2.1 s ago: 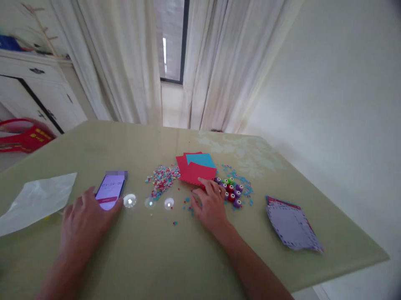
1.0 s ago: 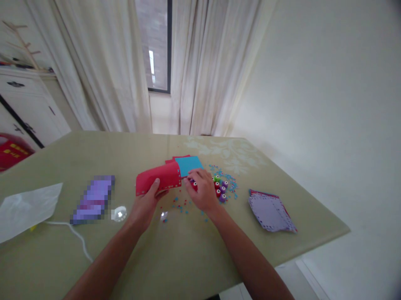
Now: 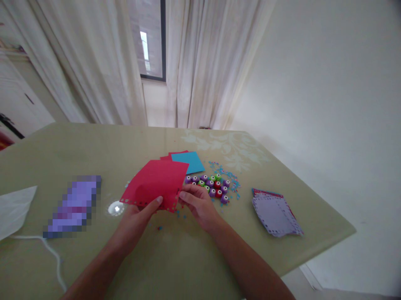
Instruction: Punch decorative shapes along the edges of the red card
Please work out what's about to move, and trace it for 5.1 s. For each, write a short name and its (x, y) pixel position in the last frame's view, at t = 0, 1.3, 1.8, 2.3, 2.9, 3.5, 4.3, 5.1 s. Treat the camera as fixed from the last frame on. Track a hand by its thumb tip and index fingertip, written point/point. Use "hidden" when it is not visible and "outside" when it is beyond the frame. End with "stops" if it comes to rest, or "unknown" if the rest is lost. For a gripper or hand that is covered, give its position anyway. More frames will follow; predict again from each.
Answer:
red card with punched edges: (157, 183) (145, 175) (143, 176) (148, 178) (154, 179) (157, 181) (157, 181) (154, 182)
red craft punch: (194, 185) (189, 185) (180, 192) (178, 195) (177, 196) hidden hidden (177, 199)
right hand: (180, 194)/(178, 192) (185, 189)/(188, 177) (173, 200)/(178, 192) (171, 204)/(174, 191) (171, 204)/(173, 192) (177, 196)/(179, 189) (175, 195)/(175, 191) (173, 198)/(173, 191)

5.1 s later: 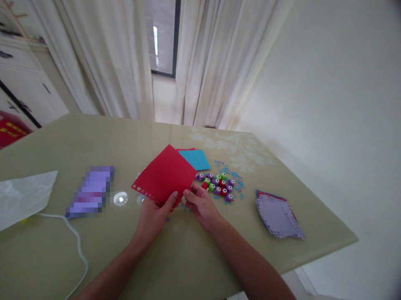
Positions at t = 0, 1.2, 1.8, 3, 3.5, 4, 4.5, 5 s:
red card with punched edges: (165, 176) (161, 175) (162, 174) (158, 171) stops
red craft punch: (186, 193) (190, 186) hidden (182, 196) (182, 193) (181, 196) (178, 189) (178, 189)
left hand: (178, 191)/(177, 193) (176, 191)/(174, 190) (174, 190)/(174, 193) (167, 186)/(165, 185) (166, 185)/(166, 191) (165, 186)/(165, 193) unknown
right hand: (182, 192)/(182, 186) (188, 188)/(187, 182) (186, 192)/(187, 185) (174, 206)/(177, 194) (188, 190)/(185, 185) (181, 199)/(177, 194) (192, 189)/(186, 182) (203, 190)/(199, 185)

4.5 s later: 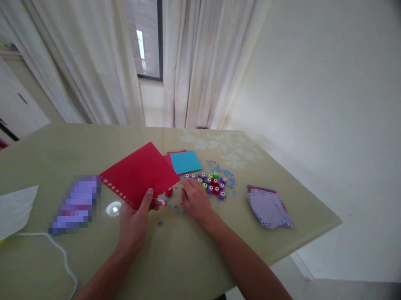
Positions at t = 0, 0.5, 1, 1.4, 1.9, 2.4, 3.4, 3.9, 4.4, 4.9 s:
red card with punched edges: (144, 176) (145, 176) (148, 176) (147, 176) (150, 178) (150, 179) (139, 178) (147, 177) (180, 194) (143, 178)
red craft punch: (195, 187) (194, 186) (174, 197) (175, 194) (177, 191) (177, 191) (179, 190) (178, 195) hidden hidden
green craft punch: (200, 181) (200, 181) (200, 181) (200, 181) (200, 181) (200, 181) (200, 181) (195, 182) (189, 184) (183, 185)
right hand: (184, 191)/(177, 184) (195, 191)/(191, 186) (176, 189)/(173, 195) (178, 188)/(175, 190) (178, 191)/(179, 187) (178, 190)/(178, 185) (176, 195)/(178, 185) (185, 190)/(183, 183) (195, 183)/(191, 181) (184, 183)/(185, 181)

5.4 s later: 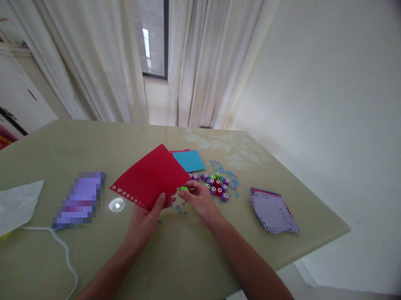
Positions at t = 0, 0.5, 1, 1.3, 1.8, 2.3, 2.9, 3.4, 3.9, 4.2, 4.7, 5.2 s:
red card with punched edges: (152, 177) (154, 177) (155, 178) (153, 177) (156, 178) (157, 179) (157, 180) (149, 176) (151, 172) (150, 172) (144, 173) (152, 176)
green craft punch: (207, 187) (207, 187) (207, 187) (207, 187) (207, 187) (207, 187) (207, 187) (207, 186) (207, 186) (199, 190) (179, 193) (178, 195)
left hand: (168, 191)/(167, 191) (170, 192)/(169, 192) (169, 192)/(168, 192) (169, 191)/(168, 192) (171, 192)/(169, 192) (172, 192)/(171, 193) (172, 193)/(171, 194) (165, 191)/(165, 194) (161, 190)/(159, 194) (159, 189)/(157, 190) (162, 189)/(160, 187) (168, 192)/(166, 191)
right hand: (177, 192)/(181, 187) (176, 195)/(181, 187) (177, 195)/(184, 185) (176, 198)/(183, 187) (180, 193)/(181, 184) (183, 190)/(182, 184) (179, 194)/(180, 184) (186, 192)/(185, 184) (204, 184)/(201, 180) (202, 192)/(197, 186) (177, 196)/(184, 188) (170, 202)/(178, 190)

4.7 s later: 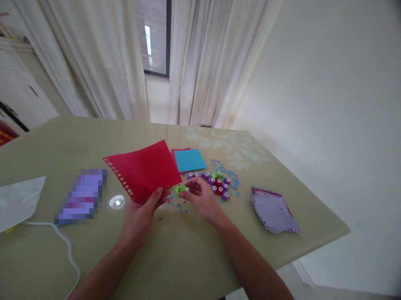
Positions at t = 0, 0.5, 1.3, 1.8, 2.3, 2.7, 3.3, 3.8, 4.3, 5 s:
red card with punched edges: (146, 171) (154, 174) (156, 174) (159, 179) (161, 180) (163, 182) (151, 173) (151, 172) (163, 176) (148, 172)
green craft punch: (180, 191) (180, 193) (180, 193) (183, 191) (182, 191) (182, 191) (194, 185) (187, 192) stops
purple craft punch: (197, 176) (197, 176) (197, 176) (197, 176) (197, 176) (197, 176) (197, 176) (197, 176) (198, 180) (180, 192)
left hand: (164, 187)/(161, 185) (169, 190)/(167, 189) (170, 191)/(169, 191) (174, 193)/(170, 193) (175, 193)/(171, 193) (178, 194)/(173, 192) (167, 189)/(164, 188) (163, 190)/(161, 188) (169, 193)/(165, 191) (167, 189)/(162, 187)
right hand: (178, 194)/(185, 186) (172, 200)/(179, 188) (171, 200)/(179, 188) (175, 197)/(175, 189) (178, 193)/(177, 191) (178, 191)/(178, 191) (185, 188)/(187, 184) (198, 181)/(193, 173) (196, 181)/(197, 176) (175, 198)/(180, 187)

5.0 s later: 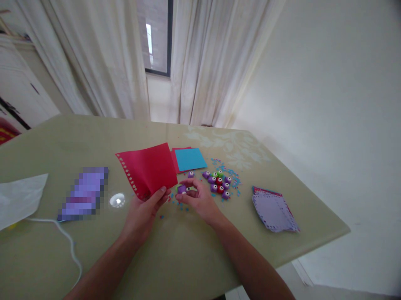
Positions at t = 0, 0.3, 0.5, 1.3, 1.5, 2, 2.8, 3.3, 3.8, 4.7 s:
red card with punched edges: (149, 170) (153, 171) (153, 170) (156, 171) (157, 172) (159, 174) (159, 172) (155, 170) (156, 171) (165, 178)
purple craft punch: (182, 190) (178, 195) (178, 195) (181, 191) (181, 191) (180, 192) (181, 192) (178, 193) (182, 201) (183, 202)
left hand: (169, 188)/(163, 185) (171, 189)/(167, 187) (171, 189)/(168, 188) (172, 190)/(170, 189) (173, 191)/(171, 189) (174, 191)/(171, 188) (174, 191)/(172, 190) (172, 191)/(170, 190) (172, 191)/(168, 189) (166, 186)/(164, 189)
right hand: (176, 196)/(181, 185) (169, 205)/(174, 196) (170, 205)/(174, 197) (176, 199)/(176, 190) (176, 198)/(175, 190) (175, 197)/(177, 191) (176, 196)/(177, 191) (174, 200)/(177, 191) (177, 203)/(179, 194) (199, 177)/(193, 174)

